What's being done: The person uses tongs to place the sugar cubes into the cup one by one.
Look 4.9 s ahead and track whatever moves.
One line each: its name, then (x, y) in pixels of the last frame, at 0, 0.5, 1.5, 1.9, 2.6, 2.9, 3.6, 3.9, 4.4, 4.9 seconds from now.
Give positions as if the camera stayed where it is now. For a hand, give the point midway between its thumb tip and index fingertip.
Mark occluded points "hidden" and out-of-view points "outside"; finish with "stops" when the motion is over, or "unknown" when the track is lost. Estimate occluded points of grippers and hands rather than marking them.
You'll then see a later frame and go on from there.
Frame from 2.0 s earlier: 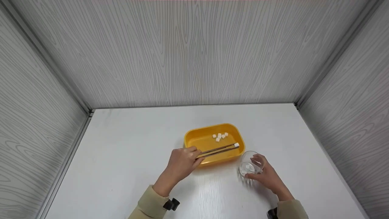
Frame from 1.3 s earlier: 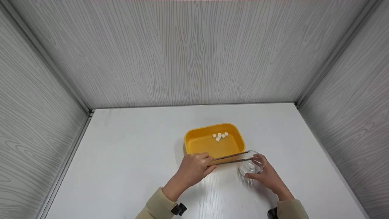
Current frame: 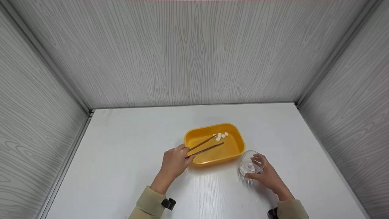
metal tongs: (204, 147) (202, 147) (205, 145) (205, 145) (205, 145) (205, 145) (204, 145) (208, 145) (219, 149) (229, 158)
white sugar cube: (218, 139) (218, 139) (218, 139) (218, 139) (217, 139) (217, 140) (218, 139) (222, 138) (238, 141) (249, 152)
left hand: (189, 152) (190, 152) (192, 150) (192, 150) (192, 149) (192, 150) (190, 150) (193, 150) (203, 155) (210, 163)

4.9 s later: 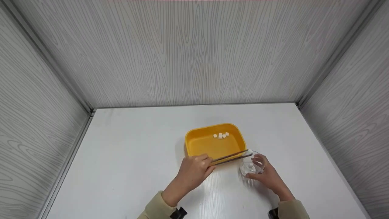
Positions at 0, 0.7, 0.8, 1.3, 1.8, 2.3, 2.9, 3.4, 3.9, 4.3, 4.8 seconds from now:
metal tongs: (229, 158) (231, 163) (231, 162) (221, 154) (206, 148) (200, 145) (201, 141) stops
left hand: (210, 162) (213, 167) (213, 166) (204, 158) (191, 153) (187, 150) (187, 145) (188, 144) stops

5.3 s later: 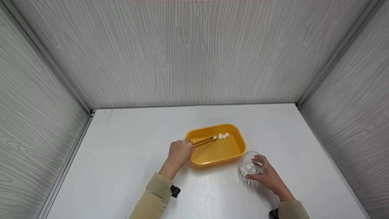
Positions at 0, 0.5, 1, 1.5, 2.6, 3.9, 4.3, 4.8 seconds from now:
metal tongs: (203, 142) (202, 142) (201, 142) (211, 145) (234, 159) (209, 143) stops
white sugar cube: (215, 137) (214, 138) (214, 136) (228, 138) hidden hidden hidden hidden
left hand: (190, 145) (189, 146) (188, 145) (196, 149) (214, 163) (193, 150) stops

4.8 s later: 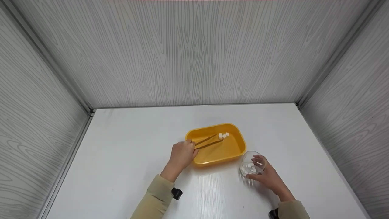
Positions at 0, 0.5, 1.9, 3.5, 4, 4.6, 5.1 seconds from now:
metal tongs: (207, 142) (208, 142) (209, 141) (229, 154) (234, 161) (224, 153) (211, 146)
white sugar cube: (221, 137) (221, 137) (220, 137) (249, 147) (254, 158) hidden hidden
left hand: (193, 146) (194, 146) (194, 145) (211, 158) (215, 165) (207, 157) (196, 151)

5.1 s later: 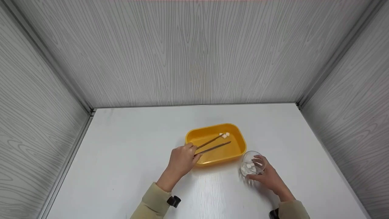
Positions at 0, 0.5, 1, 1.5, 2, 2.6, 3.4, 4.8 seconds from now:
metal tongs: (211, 145) (208, 142) (207, 140) (208, 140) (209, 139) (210, 139) (209, 139) (229, 149)
white sugar cube: (221, 134) (221, 134) (221, 134) (221, 134) (221, 134) (221, 134) (220, 135) (249, 141)
left hand: (196, 150) (194, 147) (193, 144) (194, 143) (194, 142) (197, 142) (195, 143) (211, 153)

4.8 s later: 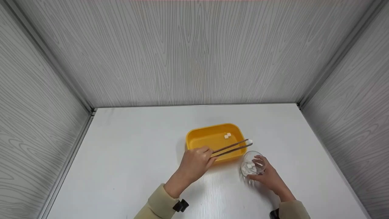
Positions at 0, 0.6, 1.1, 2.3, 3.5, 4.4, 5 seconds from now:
metal tongs: (230, 149) (237, 161) (233, 157) (211, 142) (215, 141) (214, 141) (217, 142)
white sugar cube: (250, 141) (258, 156) hidden hidden hidden hidden hidden
left hand: (212, 153) (217, 164) (214, 162) (197, 146) (201, 143) stops

